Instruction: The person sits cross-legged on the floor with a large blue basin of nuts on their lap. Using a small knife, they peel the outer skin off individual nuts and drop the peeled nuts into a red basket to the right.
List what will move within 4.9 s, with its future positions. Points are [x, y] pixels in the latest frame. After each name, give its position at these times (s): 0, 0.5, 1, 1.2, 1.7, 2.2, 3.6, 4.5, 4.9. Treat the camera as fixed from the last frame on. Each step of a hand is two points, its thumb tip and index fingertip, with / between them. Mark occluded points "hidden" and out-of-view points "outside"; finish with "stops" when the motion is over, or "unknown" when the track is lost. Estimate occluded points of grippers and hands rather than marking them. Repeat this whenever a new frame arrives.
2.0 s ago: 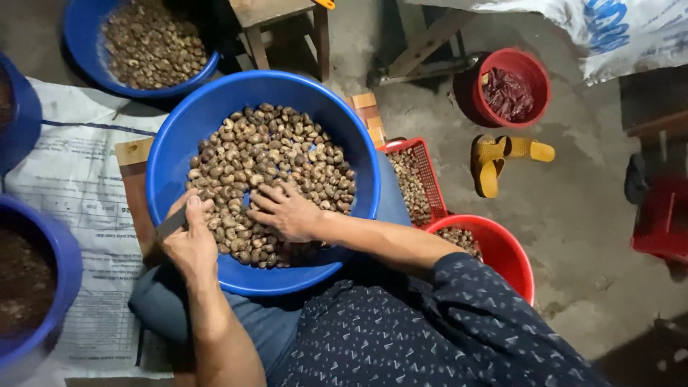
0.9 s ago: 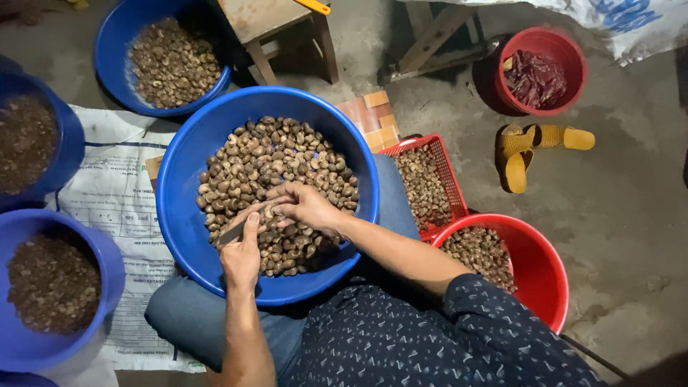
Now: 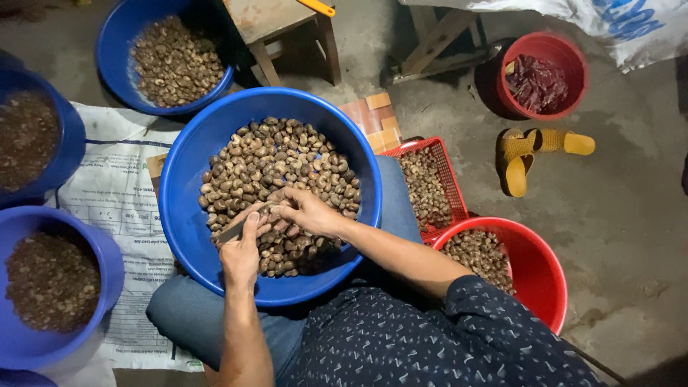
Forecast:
small gray knife: [238, 229] [233, 229] [234, 228] [235, 228] [235, 228] [233, 227] [237, 226] [209, 231] [204, 232]
left hand: [253, 214]/[259, 206] [250, 214]/[254, 207] [251, 214]/[258, 208] [252, 214]/[258, 207] [248, 213]/[256, 207] [246, 214]/[254, 206] [253, 211]/[258, 203] [216, 212]/[229, 204] [213, 217]/[223, 204]
right hand: [277, 209]/[273, 201] [273, 213]/[270, 202] [274, 214]/[273, 205] [273, 213]/[274, 204] [271, 216]/[279, 207] [271, 217]/[279, 207] [277, 197]/[273, 205] [368, 181]/[364, 176] [469, 235]/[464, 237]

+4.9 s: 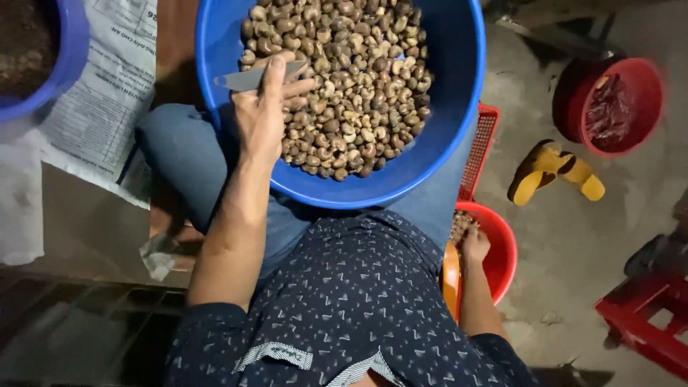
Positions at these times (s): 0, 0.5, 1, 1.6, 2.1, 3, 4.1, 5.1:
small gray knife: [254, 78] [270, 70] [284, 89] [288, 103] stops
left hand: [278, 66]/[291, 55] [294, 55]/[303, 52] [308, 76]/[316, 69] [317, 85]/[322, 76] [312, 88]/[319, 78] stops
right hand: [471, 224]/[465, 223] [485, 136]/[493, 116] [335, 99]/[326, 84] [336, 88]/[328, 71] [330, 94]/[324, 86] [329, 102]/[328, 87] [332, 96]/[332, 103] [337, 91]/[324, 82]

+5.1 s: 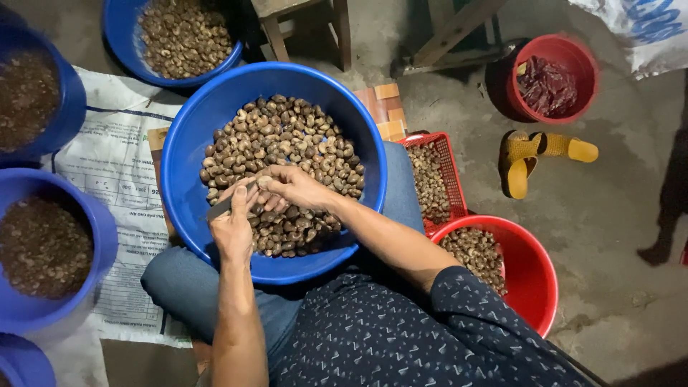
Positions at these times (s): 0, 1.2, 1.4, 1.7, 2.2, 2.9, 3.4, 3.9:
small gray knife: [227, 204] [227, 200] [226, 201] [220, 200] [209, 203] [210, 204] [219, 206] [213, 207]
left hand: [240, 188]/[246, 180] [238, 185]/[245, 180] [236, 186]/[245, 179] [230, 184]/[240, 176] [216, 183]/[224, 175] [216, 185]/[223, 178] [232, 186]/[235, 178] [223, 188]/[231, 178]
right hand: [266, 181]/[258, 179] [468, 237]/[473, 239] [468, 213]/[483, 211] [398, 152]/[399, 136] [268, 207]/[252, 193] [257, 209]/[259, 197] [253, 183]/[247, 179] [250, 180]/[245, 175]

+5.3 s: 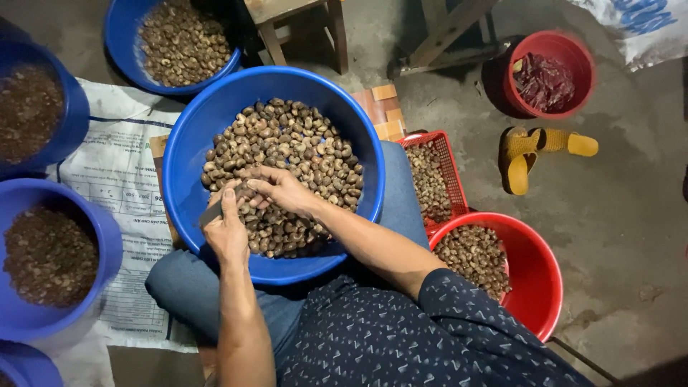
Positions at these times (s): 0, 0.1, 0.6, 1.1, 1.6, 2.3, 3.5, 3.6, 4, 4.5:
small gray knife: [216, 210] [217, 210] [224, 209] [217, 209] [213, 209] [219, 201] [216, 204] [217, 203] [217, 203] [223, 197]
left hand: [227, 192]/[232, 184] [228, 191]/[234, 183] [235, 191]/[239, 184] [225, 191]/[233, 180] [222, 189]/[230, 181] [229, 182]/[235, 174] [224, 188]/[233, 179] [226, 187]/[233, 179] [223, 188]/[233, 180] [233, 180]/[241, 173]
right hand: [253, 182]/[244, 173] [254, 183]/[244, 173] [256, 183]/[245, 174] [253, 181]/[246, 176] [250, 186]/[245, 180] [252, 178]/[248, 171] [473, 208]/[469, 210] [480, 219]/[476, 220] [477, 179]/[482, 172] [312, 148]/[302, 127]

